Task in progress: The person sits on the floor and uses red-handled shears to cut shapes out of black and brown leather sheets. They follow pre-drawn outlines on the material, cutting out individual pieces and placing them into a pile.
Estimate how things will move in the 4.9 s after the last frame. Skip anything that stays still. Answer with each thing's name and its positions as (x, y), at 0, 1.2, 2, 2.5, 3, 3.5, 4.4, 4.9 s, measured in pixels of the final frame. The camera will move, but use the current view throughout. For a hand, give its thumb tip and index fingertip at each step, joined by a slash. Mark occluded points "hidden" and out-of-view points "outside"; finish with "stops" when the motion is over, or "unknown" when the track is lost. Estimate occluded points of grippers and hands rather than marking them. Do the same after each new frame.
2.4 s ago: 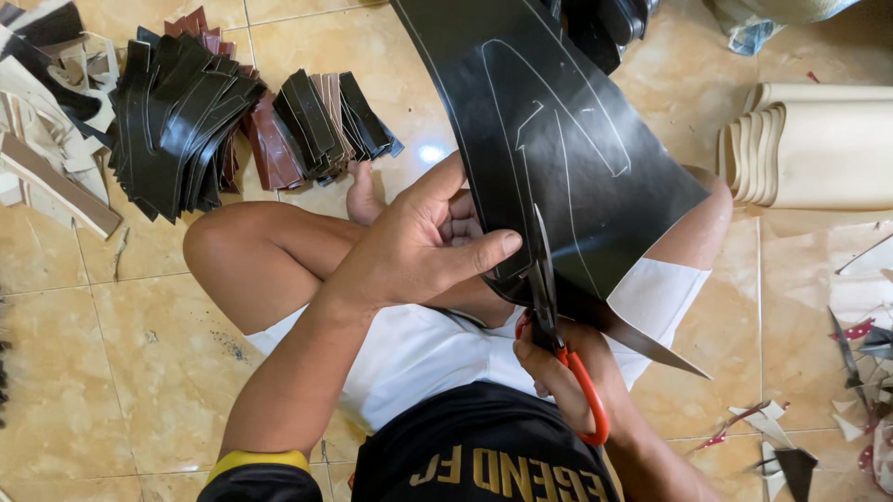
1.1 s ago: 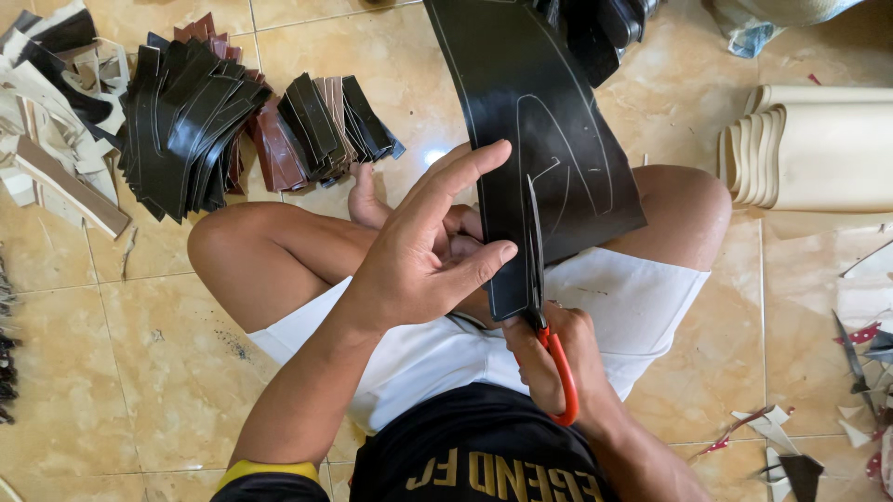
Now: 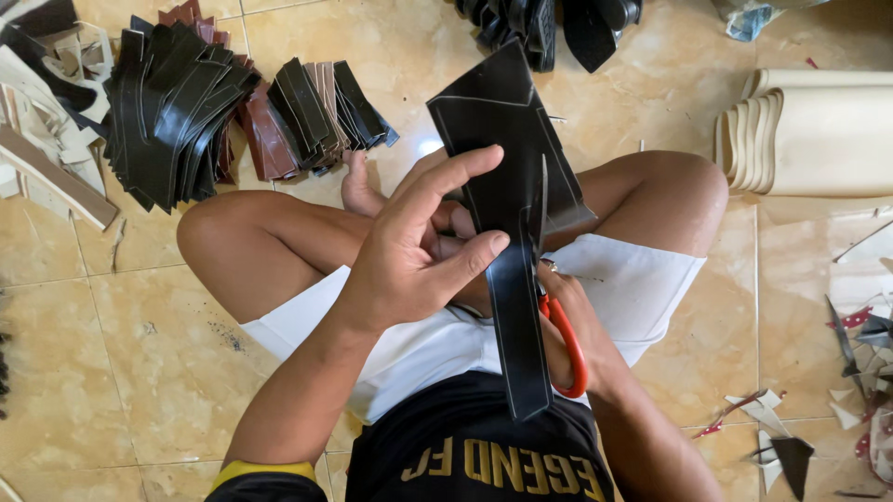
red-handled shears: (546, 296) (584, 421) (591, 457) (584, 423) (551, 359) (551, 366) (588, 387) (601, 417)
black leather sheet with outlines: (513, 174) (539, 283) (551, 255) (550, 270) (543, 265) (544, 259) (555, 288) (537, 283)
left hand: (503, 245)/(497, 158) (511, 363)/(529, 263) (523, 325)/(503, 231) (535, 334)/(530, 245) (528, 315)/(521, 237) (522, 302)/(517, 222) (495, 343)/(563, 257) (485, 355)/(562, 275)
right hand: (517, 304)/(517, 280) (602, 458)/(572, 456) (543, 434)/(539, 432) (547, 393)/(542, 401) (547, 396)/(535, 401) (535, 412)/(527, 404) (575, 412)/(570, 392) (589, 446)/(586, 439)

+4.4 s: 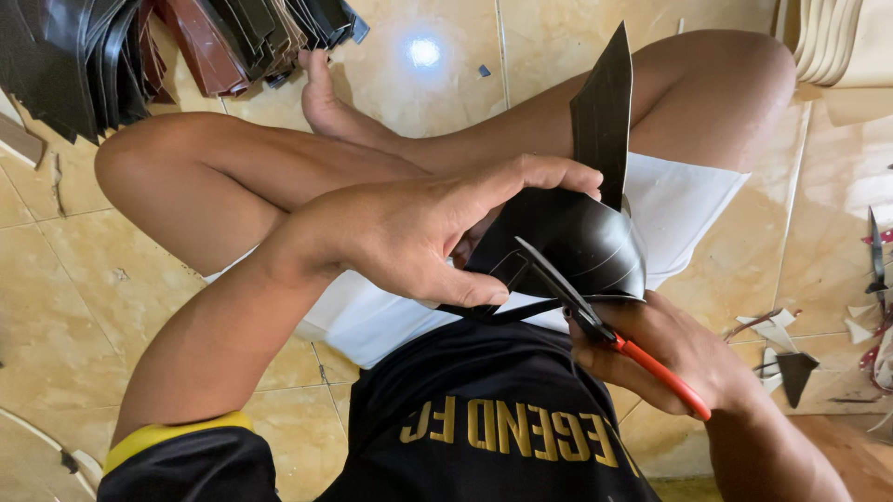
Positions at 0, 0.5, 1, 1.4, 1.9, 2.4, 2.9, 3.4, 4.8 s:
red-handled shears: (600, 329) (612, 361) (596, 353) (667, 334) (595, 272) (596, 178) (536, 250) (545, 248) (546, 279)
black leather sheet with outlines: (579, 230) (555, 223) (563, 234) (522, 118) stops
Y-shaped black leather piece: hidden hidden hidden (438, 254) (452, 140) (475, 125) (472, 36) outside (420, 118)
left hand: (496, 298)/(592, 185) (483, 310)/(587, 209) (491, 326)/(600, 231) (410, 224)/(427, 153) (263, 221)/(256, 213) (496, 275)/(464, 235) (491, 176)/(468, 67) (504, 192)/(482, 79) (453, 155)/(427, 55)
right hand: (583, 358)/(578, 333) (597, 394)/(593, 382) (566, 371)/(599, 376) (631, 351)/(637, 372) (560, 292)/(544, 288) (520, 218)/(517, 205) (503, 273)/(513, 252) (509, 255)/(517, 265) (514, 284)/(525, 304)

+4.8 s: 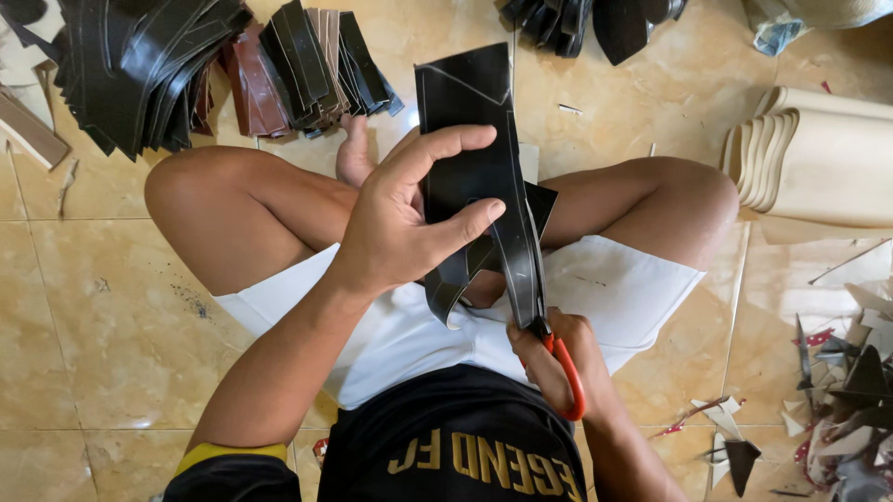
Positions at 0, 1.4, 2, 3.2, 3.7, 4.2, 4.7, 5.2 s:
red-handled shears: (544, 328) (634, 323) (728, 379) (613, 337) (613, 340) (614, 342) (606, 310) (638, 271)
Y-shaped black leather piece: (477, 181) (642, 242) (776, 340) (638, 202) (614, 206) (594, 208) (240, 27) (153, 71)
left hand: (498, 212)/(491, 138) (624, 278)/(666, 232) (734, 360)/(787, 332) (619, 245)/(632, 180) (598, 251)/(617, 189) (585, 246)/(614, 191) (227, 72)/(194, 34) (331, 169)/(301, 127)
right hand: (517, 329)/(523, 349) (602, 330)/(597, 324) (702, 378)/(712, 385) (589, 341)/(595, 357) (589, 340)/(599, 365) (593, 347)/(607, 364) (578, 324)/(584, 322) (608, 279)/(618, 289)

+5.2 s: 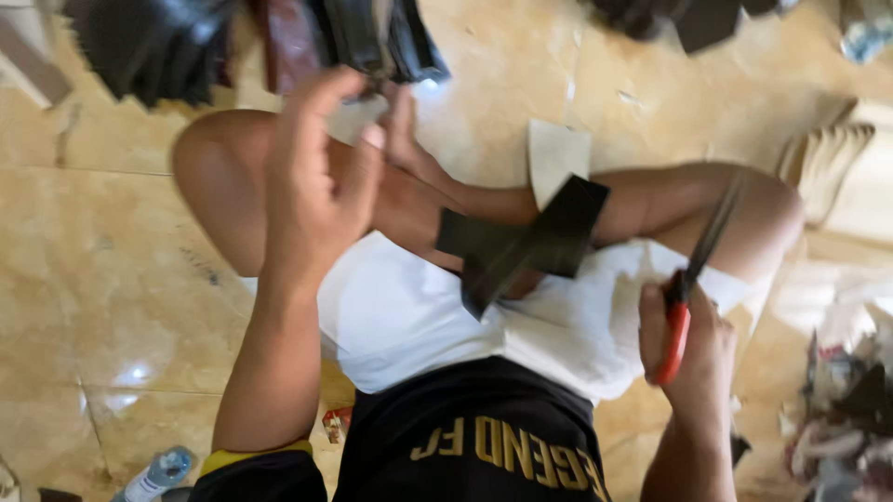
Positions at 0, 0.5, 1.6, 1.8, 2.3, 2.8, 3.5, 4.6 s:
red-handled shears: (687, 286) (627, 204) (729, 264) (798, 387) (772, 265) outside (632, 454) (629, 399)
black leather sheet with outlines: (530, 240) (563, 247) (652, 244) (610, 185) (682, 349) (768, 326) (722, 315) (731, 304)
left hand: (375, 146)/(346, 97) (551, 185)/(520, 166) (636, 184)/(623, 161) (525, 1)/outside (585, 430)/(627, 411) (650, 368)/(676, 272) (617, 341)/(618, 325) (575, 284)/(595, 236)
right hand: (653, 291)/(661, 300) (593, 214)/(628, 229) (662, 248)/(712, 263) (680, 364)/(724, 366) (751, 277)/(696, 229) (776, 344)/(827, 350) (613, 460)/(616, 473) (606, 408)/(594, 417)

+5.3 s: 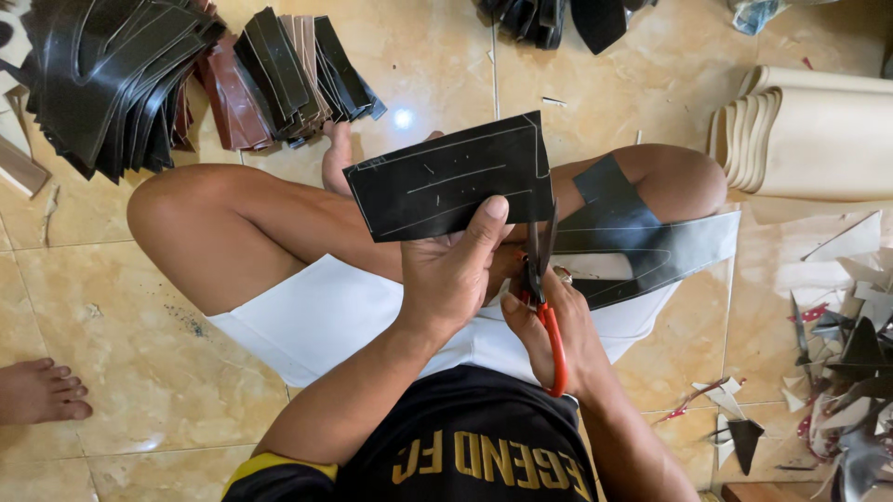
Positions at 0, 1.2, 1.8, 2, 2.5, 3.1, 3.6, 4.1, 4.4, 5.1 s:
red-handled shears: (539, 286) (577, 282) (547, 284) (545, 283) (544, 287) (568, 278) (571, 264) (657, 182) (531, 292) (524, 286)
small rectangular black leather piece: (449, 177) (491, 177) (506, 138) (505, 137) (493, 149) (526, 198) (485, 193) (524, 225) (476, 127) (470, 157)
left hand: (498, 203)/(492, 191) (512, 208)/(476, 154) (527, 209)/(511, 147) (525, 210)/(507, 150) (523, 198)/(515, 128) (540, 225)/(544, 162) (495, 193)/(437, 90) (511, 294)/(524, 259) (501, 212)/(491, 153) (493, 196)/(481, 123)
right hand: (507, 299)/(520, 285) (547, 284)/(541, 312) (511, 293)/(521, 260) (508, 289)/(518, 257) (516, 290)/(519, 315) (530, 268)/(537, 288) (541, 267)/(518, 288) (599, 199)/(589, 196) (497, 302)/(512, 285) (498, 293)/(506, 309)

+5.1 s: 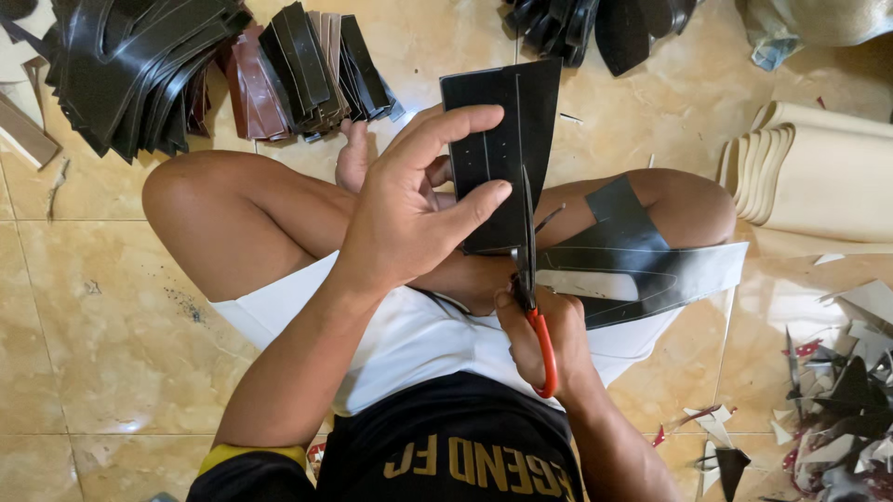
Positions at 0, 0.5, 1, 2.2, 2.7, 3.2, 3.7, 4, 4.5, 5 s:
red-handled shears: (530, 290) (553, 282) (566, 261) (531, 277) (534, 282) (503, 290) (515, 314) (574, 327) (773, 325) (814, 331)
black leather sheet with outlines: (642, 261) (642, 261) (642, 261) (642, 261) (642, 261) (642, 261) (642, 261) (642, 261) (665, 284) (684, 282)
small rectangular black leather piece: (495, 156) (533, 198) (506, 165) (531, 173) (530, 196) (496, 221) (265, 77) (299, 75) hidden hidden
left hand: (514, 196)/(510, 123) (537, 230)/(541, 156) (501, 221)/(493, 142) (519, 200)/(521, 102) (526, 205)/(534, 122) (502, 226)/(509, 215) (265, 43)/(257, 32) (308, 73)/(241, 32) (640, 296)/(649, 240) (760, 353)/(753, 286)
right hand: (504, 295)/(510, 312) (525, 277)/(523, 298) (536, 269)/(532, 293) (500, 284)/(504, 293) (507, 275)/(506, 290) (483, 302)/(482, 329) (494, 329)/(497, 347) (551, 330)/(542, 347) (742, 313)/(731, 319) (706, 319)/(730, 280)

